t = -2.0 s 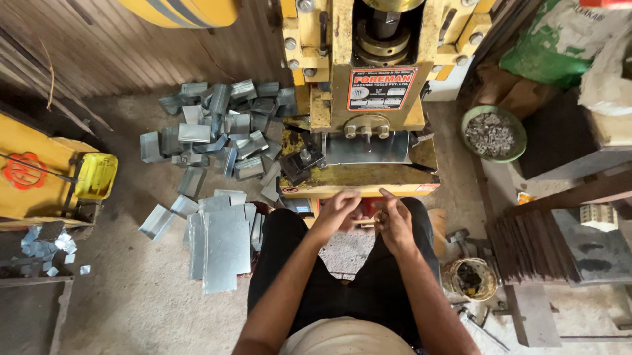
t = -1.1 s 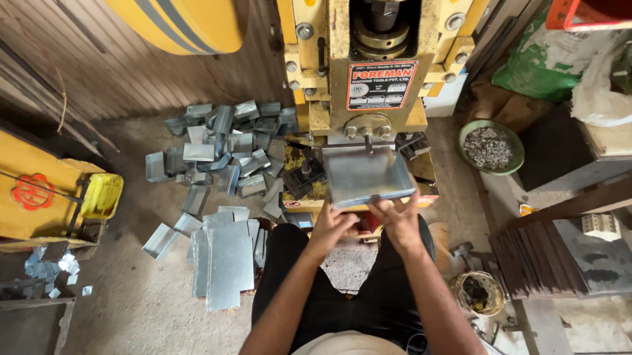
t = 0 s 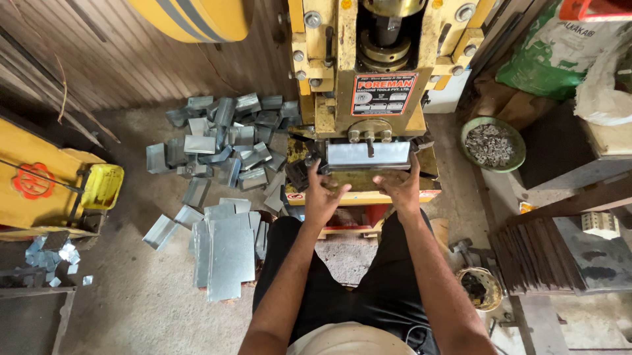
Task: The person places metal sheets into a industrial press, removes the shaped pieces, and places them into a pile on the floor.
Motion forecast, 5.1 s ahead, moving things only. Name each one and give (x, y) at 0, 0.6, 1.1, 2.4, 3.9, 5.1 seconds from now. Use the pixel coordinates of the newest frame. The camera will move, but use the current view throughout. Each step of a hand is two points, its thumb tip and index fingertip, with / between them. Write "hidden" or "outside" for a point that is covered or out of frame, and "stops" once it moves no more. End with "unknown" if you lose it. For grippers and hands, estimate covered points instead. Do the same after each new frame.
galvanized metal sheet: (367, 155) (371, 192) (255, 198) (241, 137) stops
galvanized metal sheet with printed logo: (230, 254) (230, 254) (230, 254) (254, 212) (373, 199) (370, 186)
left hand: (349, 185)/(319, 159) (336, 219)/(334, 210) (244, 230)/(255, 233) (225, 272)/(206, 250) (338, 220)/(326, 206) (333, 217)/(336, 217)
right hand: (377, 176)/(410, 154) (414, 199)/(435, 187) (338, 242)/(325, 233) (346, 250)/(337, 247) (408, 233)/(408, 221) (409, 210)/(409, 195)

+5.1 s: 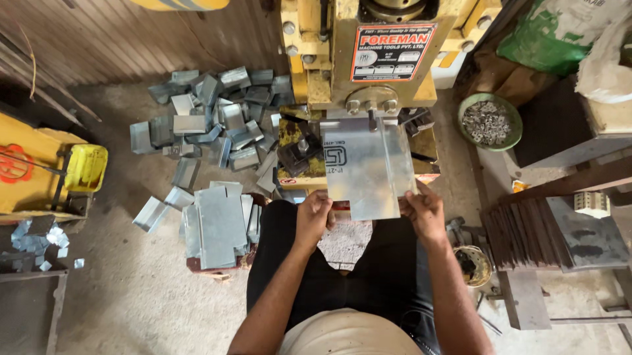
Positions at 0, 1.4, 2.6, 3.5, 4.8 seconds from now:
galvanized metal sheet with printed logo: (367, 168) (394, 162) (366, 160) (363, 155) (395, 187)
left hand: (330, 199)/(333, 199) (332, 193)/(354, 183) (326, 181)/(328, 173) (338, 183)/(331, 168) (371, 196)/(375, 211)
right hand: (407, 191)/(406, 176) (403, 192)/(406, 179) (417, 176)/(409, 175) (381, 191)/(369, 193) (432, 212)/(415, 170)

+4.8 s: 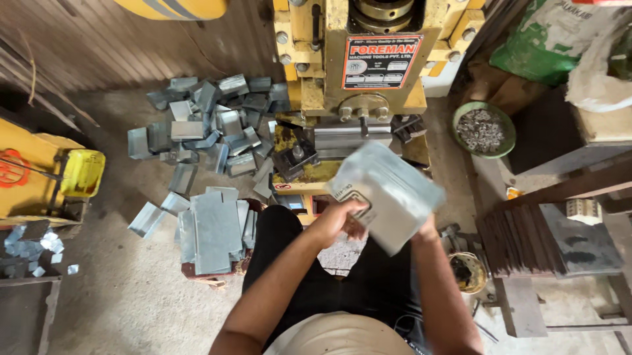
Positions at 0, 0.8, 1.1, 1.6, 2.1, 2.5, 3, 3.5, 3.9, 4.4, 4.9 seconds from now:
galvanized metal sheet with printed logo: (385, 195) (360, 155) (364, 143) (360, 180) (302, 230) (166, 167) (243, 178) stops
left hand: (362, 204)/(366, 218) (328, 176)/(322, 169) (334, 166)/(313, 152) (327, 196)/(313, 177) (271, 244)/(271, 247) (135, 210)/(124, 212) (164, 145)/(145, 144) (228, 141)/(208, 133) (235, 134)/(212, 123) (234, 139)/(205, 124) (206, 172)/(167, 159)
right hand: (420, 219)/(404, 178) (375, 175)/(393, 150) (378, 168)/(404, 147) (400, 179)/(400, 177) (342, 245)/(340, 226) (382, 225)/(379, 220) (557, 127)/(564, 111) (578, 140)/(596, 119) (588, 150)/(615, 124) (581, 174)/(622, 143) (558, 221)/(600, 153)

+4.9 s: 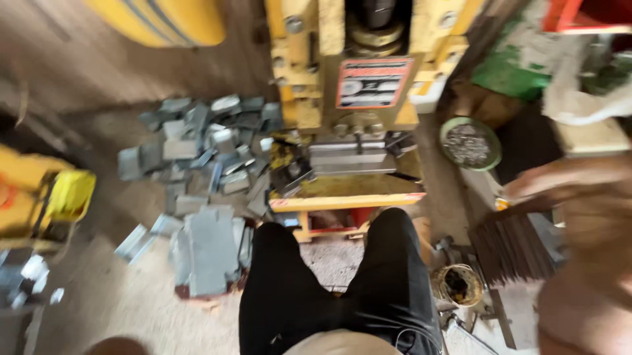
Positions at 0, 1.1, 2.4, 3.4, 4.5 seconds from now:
galvanized metal sheet: (209, 250) (209, 250) (178, 237) (178, 242) (169, 251)
left hand: (212, 162)/(173, 149) (232, 254)/(197, 241) (226, 235)/(190, 246) (237, 236)/(189, 236) (218, 260)/(204, 279)
right hand: (579, 197)/(621, 129) (310, 214)/(306, 212) (312, 236)/(313, 230) (318, 242)/(317, 232) (307, 235)/(308, 231)

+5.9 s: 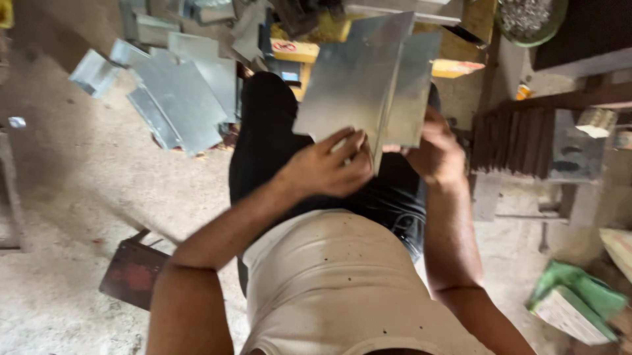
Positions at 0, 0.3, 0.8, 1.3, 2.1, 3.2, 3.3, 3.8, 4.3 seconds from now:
galvanized metal sheet: (367, 89) (371, 84) (398, 51) (397, 48) (401, 34) (430, 39) (422, 44) (395, 31) (402, 22)
left hand: (361, 154)/(365, 148) (372, 171)/(368, 138) (345, 88)/(345, 78) (349, 71)/(353, 67) (325, 46)/(351, 61) (364, 85)/(384, 55) (382, 85)/(373, 52) (341, 69)/(343, 62) (335, 56)/(346, 71)
right hand: (434, 125)/(397, 102) (412, 124)/(403, 107) (439, 84)/(442, 69) (437, 78)/(461, 54) (492, 55)/(459, 32) (420, 124)/(402, 106) (420, 151)/(398, 142) (442, 89)/(447, 66) (454, 74)/(451, 49)

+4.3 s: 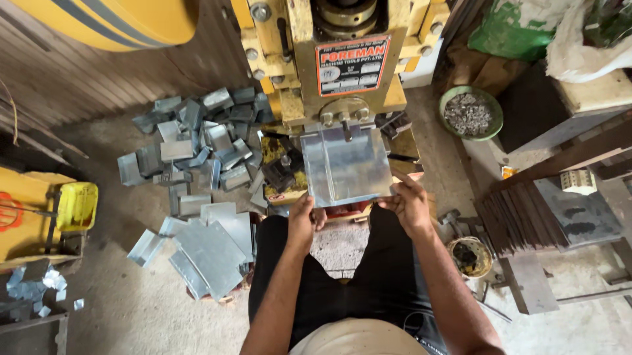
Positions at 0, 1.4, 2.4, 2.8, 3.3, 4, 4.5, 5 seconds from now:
galvanized metal sheet: (347, 166) (344, 167) (358, 168) (358, 181) (345, 155) (343, 154) (350, 176) (305, 228)
left hand: (307, 196)/(319, 204) (322, 199)/(316, 185) (351, 188)/(358, 201) (297, 198)/(323, 192) (317, 185)/(314, 181) (317, 180)/(298, 170) (329, 214)/(311, 184) (285, 251)/(282, 248)
right hand: (397, 187)/(390, 172) (361, 191)/(352, 197) (413, 182)/(377, 186) (386, 185)/(393, 171) (360, 177)/(380, 150) (360, 172)/(382, 150) (390, 176)/(385, 169) (329, 227)/(333, 208)

